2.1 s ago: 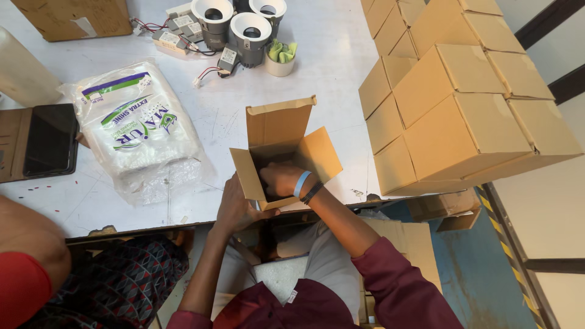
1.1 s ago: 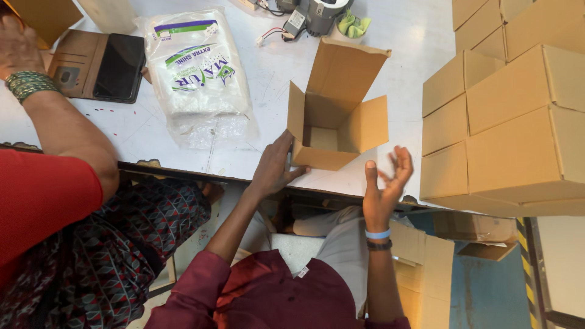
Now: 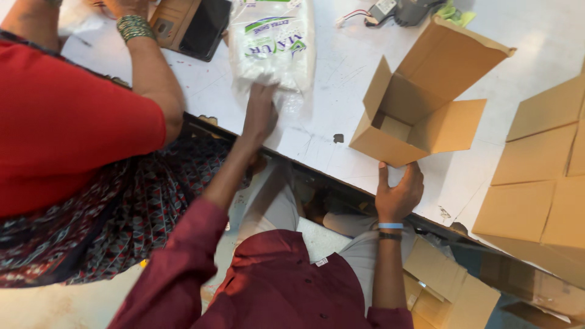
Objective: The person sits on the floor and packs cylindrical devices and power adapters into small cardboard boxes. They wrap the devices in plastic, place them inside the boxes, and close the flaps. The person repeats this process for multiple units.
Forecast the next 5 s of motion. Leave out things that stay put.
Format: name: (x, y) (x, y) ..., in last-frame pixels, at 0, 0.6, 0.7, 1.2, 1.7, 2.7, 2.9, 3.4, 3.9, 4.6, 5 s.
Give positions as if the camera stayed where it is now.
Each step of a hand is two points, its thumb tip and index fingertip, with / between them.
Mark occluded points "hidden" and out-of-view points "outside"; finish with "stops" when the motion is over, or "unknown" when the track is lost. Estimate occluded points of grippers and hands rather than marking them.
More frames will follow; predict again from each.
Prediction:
small cardboard box: (407, 119) (411, 117) (411, 116) (478, 120) stops
clear plastic bag: hidden (269, 98) (274, 101) (328, 151) (418, 194) (307, 172) (337, 163) (332, 150) (324, 193) (354, 220) (320, 209)
cylindrical downlight with white rim: (416, 9) (416, 9) (416, 9) (416, 9) (416, 9) (416, 9) (416, 9) (413, 25) (392, 146) stops
small power adapter with wires: (382, 9) (382, 9) (382, 9) (382, 9) (382, 9) (382, 9) (382, 9) (382, 14) (345, 120) (357, 136) (357, 136)
left hand: (275, 99)/(277, 81) (274, 74)/(274, 74) (274, 73)/(274, 71) (350, 191)/(352, 181) (345, 190)/(343, 158) (266, 143)/(269, 153) (321, 135)/(320, 134) (317, 123)/(301, 133) (324, 166)/(323, 172) (333, 180)/(331, 186) (345, 185)/(348, 177)
right hand: (379, 164)/(407, 156) (383, 165)/(410, 157) (384, 163)/(411, 156) (369, 186)/(372, 173) (417, 199)/(413, 194) (366, 119)/(371, 113) (383, 39)/(420, 13) (392, 30)/(406, 26) (365, 172)/(403, 150) (407, 233)/(409, 219) (392, 204)/(382, 197)

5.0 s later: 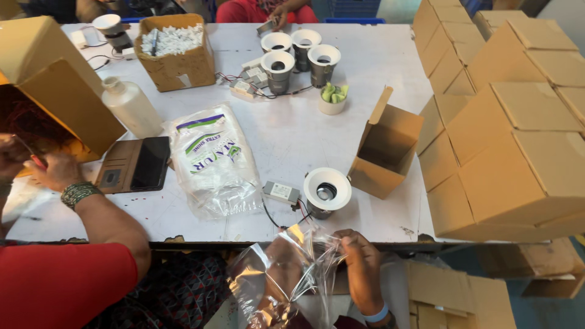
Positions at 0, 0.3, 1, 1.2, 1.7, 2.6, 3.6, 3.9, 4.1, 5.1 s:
clear plastic bag: (288, 274) (322, 283) (322, 258) (328, 250) (326, 218) (319, 241) (366, 273) (451, 270) (456, 236) (357, 148)
cylindrical downlight with white rim: (326, 193) (326, 193) (326, 193) (326, 193) (323, 203) (317, 236) (365, 308) (443, 291) (441, 252) (357, 160)
small power adapter with wires: (281, 192) (281, 192) (281, 192) (281, 192) (281, 192) hidden (306, 296) (355, 288) (343, 255) (327, 165)
left hand: (303, 241)/(303, 234) (308, 253)/(307, 249) (297, 204)/(295, 199) (302, 191)/(301, 186) (300, 183)/(299, 188) (317, 219)/(318, 207) (295, 164)/(303, 171) (353, 302)/(371, 263) (354, 274)/(355, 250) (344, 175)/(323, 153)
right hand: (342, 240)/(334, 238) (362, 232)/(353, 233) (341, 226)/(339, 222) (354, 197)/(354, 196) (339, 188)/(338, 192) (340, 180)/(338, 182) (365, 266)/(342, 247) (393, 309)/(394, 251) (419, 282)/(439, 225) (343, 162)/(362, 141)

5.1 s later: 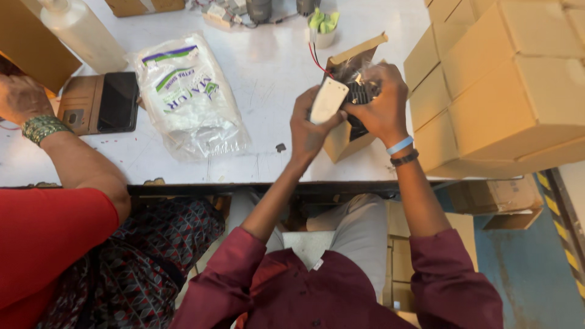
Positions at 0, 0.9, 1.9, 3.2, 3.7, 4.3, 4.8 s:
small cardboard box: (355, 114) (355, 114) (331, 125) (315, 119) (319, 122) (321, 130) (317, 135)
clear plastic bag: (361, 84) (339, 117) hidden (325, 121) (331, 117) hidden hidden
cylindrical downlight with white rim: (359, 99) (321, 129) stops
small power adapter with wires: (328, 101) (304, 114) (322, 117) (289, 112) (293, 125) stops
left hand: (344, 115)/(322, 89) (311, 97)/(308, 97) (301, 126)/(284, 107) (319, 151)/(310, 107) (313, 144)/(301, 120) (283, 127)/(271, 104) (283, 135)/(286, 105)
right hand: (343, 100)/(367, 76) (329, 131)/(338, 76) (340, 132)/(332, 119) (325, 139)/(326, 99) (348, 106)/(348, 101) (299, 123)/(304, 113) (296, 132)/(295, 120)

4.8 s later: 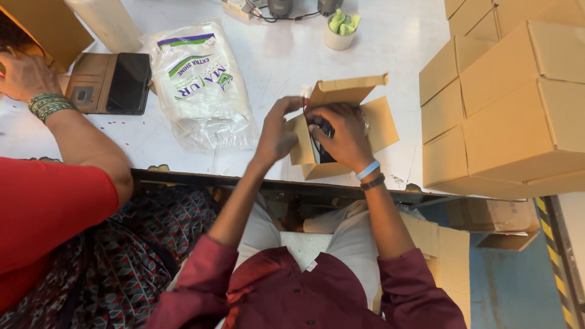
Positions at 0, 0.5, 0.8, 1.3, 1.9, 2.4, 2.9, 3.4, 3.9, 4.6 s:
small cardboard box: (335, 135) (332, 135) (341, 127) (341, 127) (353, 120) (352, 123) (346, 123) (357, 123) (356, 115) (345, 118)
clear plastic bag: hidden hidden (338, 125) (356, 125) (356, 125) (356, 125) (356, 125) hidden hidden hidden
left hand: (296, 133)/(302, 104) (290, 146)/(307, 135) (280, 124)/(270, 103) (322, 122)/(316, 98) (343, 128)/(321, 80) (336, 116)/(318, 82) (342, 131)/(318, 86) (345, 144)/(337, 113) (342, 155)/(344, 146) (334, 154)/(309, 108)
right hand: (310, 130)/(311, 118) (330, 113)/(329, 100) (320, 151)/(319, 149) (355, 137)/(362, 119) (391, 140)/(397, 132) (348, 144)/(343, 116) (366, 140)/(371, 127) (371, 159)/(366, 139) (373, 147)/(380, 136) (356, 160)/(367, 148)

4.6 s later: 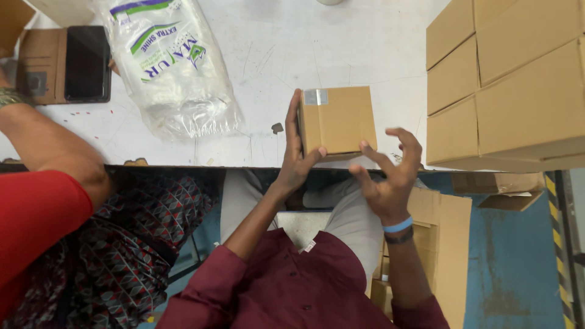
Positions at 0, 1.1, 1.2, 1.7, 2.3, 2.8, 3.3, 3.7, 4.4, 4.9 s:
small cardboard box: (335, 123) (315, 144) (312, 147) (320, 177) (316, 181) (304, 170) (303, 162) (303, 161) (308, 158) (370, 136)
scrap of brown tape: hidden (305, 100) hidden hidden hidden hidden hidden (317, 86) (334, 81) (393, 148)
left hand: (325, 152)/(294, 96) (321, 147)/(292, 94) (323, 147)/(291, 94) (324, 148)/(294, 96) (324, 147)/(294, 97) (323, 144)/(292, 95) (321, 145)/(291, 96) (319, 148)/(289, 98) (319, 152)/(291, 101) (354, 151)/(345, 93)
right hand: (351, 162)/(364, 146) (302, 101)/(305, 95) (302, 102)/(307, 95) (303, 104)/(310, 100) (304, 103)/(313, 101) (300, 105)/(308, 101) (298, 101)/(313, 96) (315, 80)/(319, 85) (340, 70)/(331, 80) (404, 139)/(398, 137)

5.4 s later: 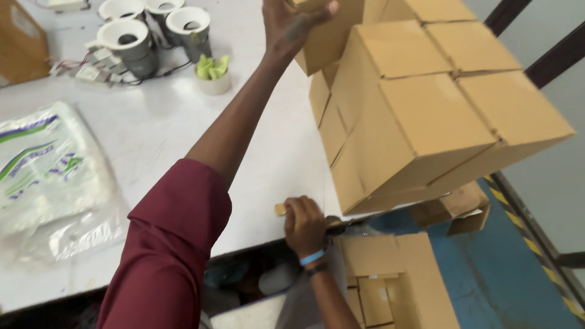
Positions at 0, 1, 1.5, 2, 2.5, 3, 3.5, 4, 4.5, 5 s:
scrap of brown tape: (281, 209) (320, 266) (338, 291) hidden hidden hidden hidden hidden hidden hidden
small cardboard box: hidden outside outside outside (412, 322) (282, 285) (109, 322) (107, 309) (140, 256) (236, 169)
left hand: (334, 8)/outside (296, 212)/(298, 199) (284, 266)/(291, 258) (246, 250)/(250, 249) (270, 275)/(272, 264) (252, 207)/(256, 203) (186, 202)/(127, 176) (110, 239)/(102, 197) (173, 288)/(175, 225) (195, 194)/(200, 144)
right hand: (289, 203)/(289, 205) (301, 202)/(304, 198) (346, 294)/(343, 289) (391, 317)/(406, 328) (387, 325)/outside (277, 301)/(355, 267) (179, 266)/(213, 226) (251, 225)/(252, 213) (247, 249)/(241, 207) (248, 212)/(269, 189)

